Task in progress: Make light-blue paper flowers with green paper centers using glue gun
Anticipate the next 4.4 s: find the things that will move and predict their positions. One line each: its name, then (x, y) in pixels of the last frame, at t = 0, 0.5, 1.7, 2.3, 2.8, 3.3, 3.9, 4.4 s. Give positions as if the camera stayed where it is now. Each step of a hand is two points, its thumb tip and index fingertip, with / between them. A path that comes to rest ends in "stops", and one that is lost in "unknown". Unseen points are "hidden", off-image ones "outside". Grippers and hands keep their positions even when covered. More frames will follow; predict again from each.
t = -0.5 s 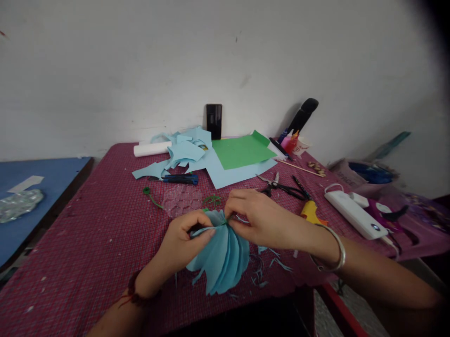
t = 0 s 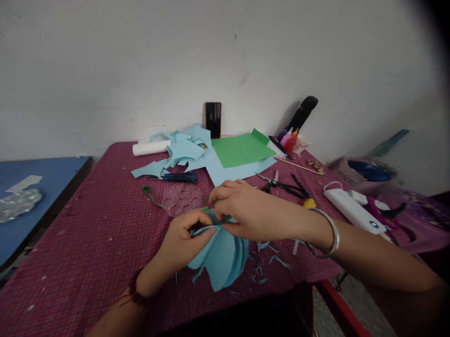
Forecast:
light-blue paper flower with green center: (221, 251) (218, 239) (216, 229) (221, 215) (217, 215) (216, 214) (223, 216) (218, 215)
left hand: (213, 228)/(212, 232) (208, 223)/(206, 227) (209, 218)/(206, 227) (205, 215)/(204, 221) (205, 219)/(202, 217) (204, 219)/(202, 218) (209, 223)/(207, 226) (207, 218)/(210, 217)
right hand: (223, 223)/(222, 227) (246, 217)/(236, 207) (231, 227)/(230, 230) (235, 209)/(235, 214) (238, 213)/(238, 207) (238, 212)/(238, 210) (240, 213)/(243, 216) (232, 216)/(231, 220)

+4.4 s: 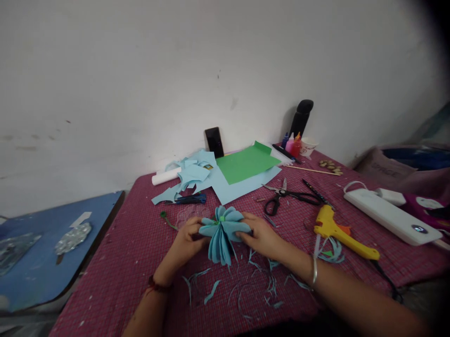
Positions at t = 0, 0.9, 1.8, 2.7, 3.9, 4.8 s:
light-blue paper flower with green center: (223, 233) (217, 227) (218, 231) (214, 221) (133, 218) (132, 215)
left hand: (213, 237)/(216, 235) (187, 219)/(187, 214) (211, 239)/(205, 247) (198, 236)/(194, 247) (124, 232)/(125, 236) (114, 231)/(123, 230)
right hand: (237, 233)/(237, 237) (238, 228)/(241, 235) (238, 232)/(237, 234) (233, 223)/(231, 229) (147, 221)/(148, 224) (146, 220)/(150, 223)

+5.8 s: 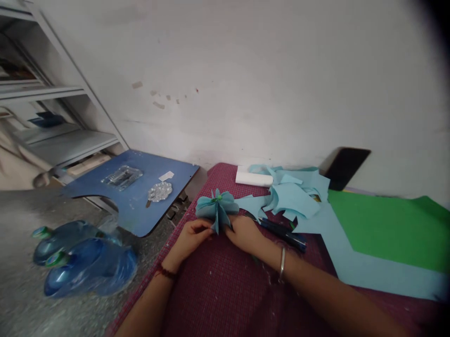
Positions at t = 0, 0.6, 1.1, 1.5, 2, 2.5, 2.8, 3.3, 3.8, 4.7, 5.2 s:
light-blue paper flower with green center: (217, 209) (215, 208) (215, 207) (208, 208) (207, 212) (212, 216) stops
curled green paper strip: hidden hidden hidden hidden (270, 240) (250, 250) stops
left hand: (214, 232)/(215, 230) (217, 226)/(213, 220) (207, 219)/(206, 217) (203, 219)/(201, 212) (204, 221)/(203, 213) (207, 226)/(207, 222) (204, 226)/(206, 224) (204, 229)/(205, 229) (199, 226)/(196, 227) (201, 226)/(198, 232) (202, 226)/(200, 232)
right hand: (225, 226)/(224, 227) (220, 233)/(219, 220) (217, 234)/(215, 228) (254, 249)/(244, 239) (271, 232)/(259, 227) (233, 223)/(227, 218) (229, 219)/(226, 221) (230, 219)/(228, 220) (233, 224)/(233, 226) (211, 212)/(215, 203) (216, 199)/(214, 203)

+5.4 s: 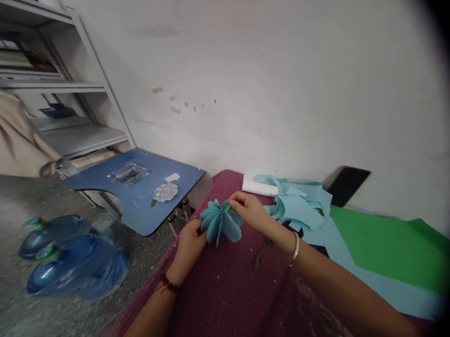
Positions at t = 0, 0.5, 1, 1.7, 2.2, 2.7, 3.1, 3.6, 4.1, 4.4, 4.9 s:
right hand: (230, 201)/(229, 207) (234, 201)/(231, 204) (235, 203)/(231, 205) (237, 195)/(234, 192) (218, 207)/(215, 205) (227, 203)/(225, 205) (234, 201)/(230, 202) (241, 204)/(241, 207) (234, 237)/(236, 236) (235, 232)/(231, 230) (243, 235)/(244, 235)

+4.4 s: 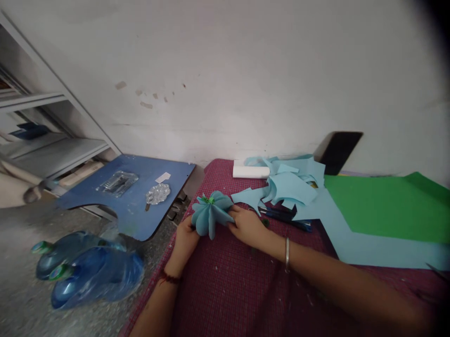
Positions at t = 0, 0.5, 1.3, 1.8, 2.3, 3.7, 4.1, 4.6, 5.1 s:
light-blue paper flower with green center: (212, 213) (207, 215) (207, 213) (209, 227) outside hidden hidden outside (219, 263)
left hand: (203, 228)/(206, 225) (200, 225)/(202, 224) (203, 224)/(204, 221) (205, 230)/(206, 231) (244, 328)/(246, 335) unknown
right hand: (229, 222)/(225, 221) (236, 224)/(237, 225) (225, 221)/(222, 222) (218, 225)/(220, 234) (261, 324)/(258, 331) unknown

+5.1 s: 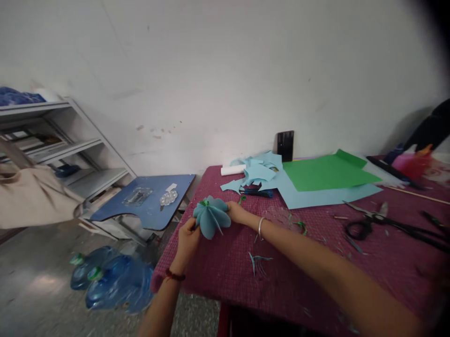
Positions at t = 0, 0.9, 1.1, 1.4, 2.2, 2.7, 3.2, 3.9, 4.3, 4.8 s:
right hand: (217, 206)/(215, 204) (236, 215)/(234, 213) (225, 231)/(227, 225) (227, 221)/(227, 222) (220, 214)/(223, 216) (217, 229)/(224, 222) (223, 223)/(228, 223) (227, 220)/(228, 216) (212, 242)/(212, 226) (222, 225)/(222, 227)

